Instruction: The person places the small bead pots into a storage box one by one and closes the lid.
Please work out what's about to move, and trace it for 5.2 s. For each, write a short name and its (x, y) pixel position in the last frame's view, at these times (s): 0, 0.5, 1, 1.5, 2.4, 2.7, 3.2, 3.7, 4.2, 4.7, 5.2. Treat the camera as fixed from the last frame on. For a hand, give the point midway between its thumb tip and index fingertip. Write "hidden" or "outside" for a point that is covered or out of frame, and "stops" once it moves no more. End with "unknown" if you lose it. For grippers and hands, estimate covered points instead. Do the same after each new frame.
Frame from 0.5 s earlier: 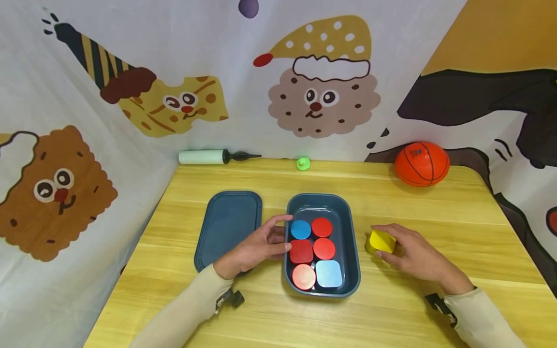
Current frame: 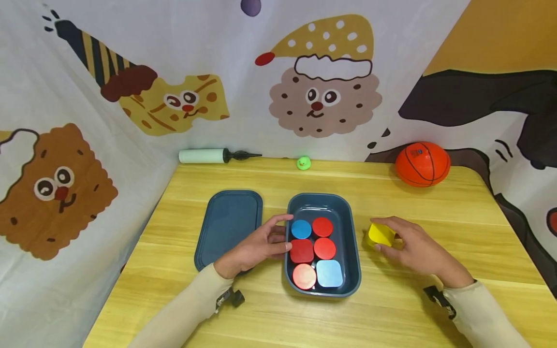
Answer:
yellow square bead pot: (380, 235) (367, 215) (344, 204) (319, 203) (305, 209) (306, 210) (311, 207) stops
left hand: (293, 232) (293, 231) (294, 232) (293, 231) (293, 231) (294, 231) (295, 229) (259, 225) (213, 233) (199, 248) (196, 247)
right hand: (376, 235) (364, 216) (341, 204) (315, 203) (306, 214) (309, 212) (312, 207) (268, 219) (243, 235) (255, 244) (255, 248)

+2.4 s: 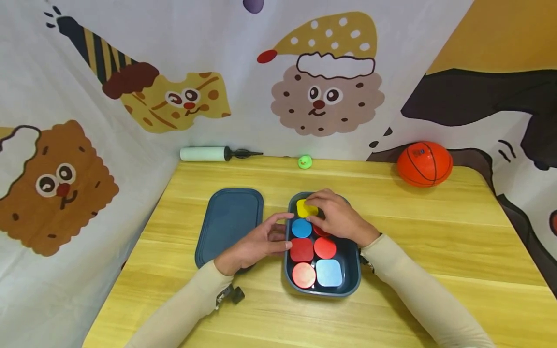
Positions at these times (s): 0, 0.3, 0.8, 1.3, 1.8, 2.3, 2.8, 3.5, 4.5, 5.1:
dark blue storage box lid: (230, 228) (230, 228) (230, 228) (230, 228) (230, 228) (230, 228) (230, 229) (229, 220) (272, 225) (301, 191)
left hand: (294, 230) (295, 230) (295, 228) (260, 223) (213, 231) (199, 246) (197, 245) (194, 239) (230, 239) (255, 211)
right hand: (307, 213) (310, 211) (313, 206) (268, 217) (244, 233) (255, 242) (255, 246) (253, 239) (306, 207) (342, 186)

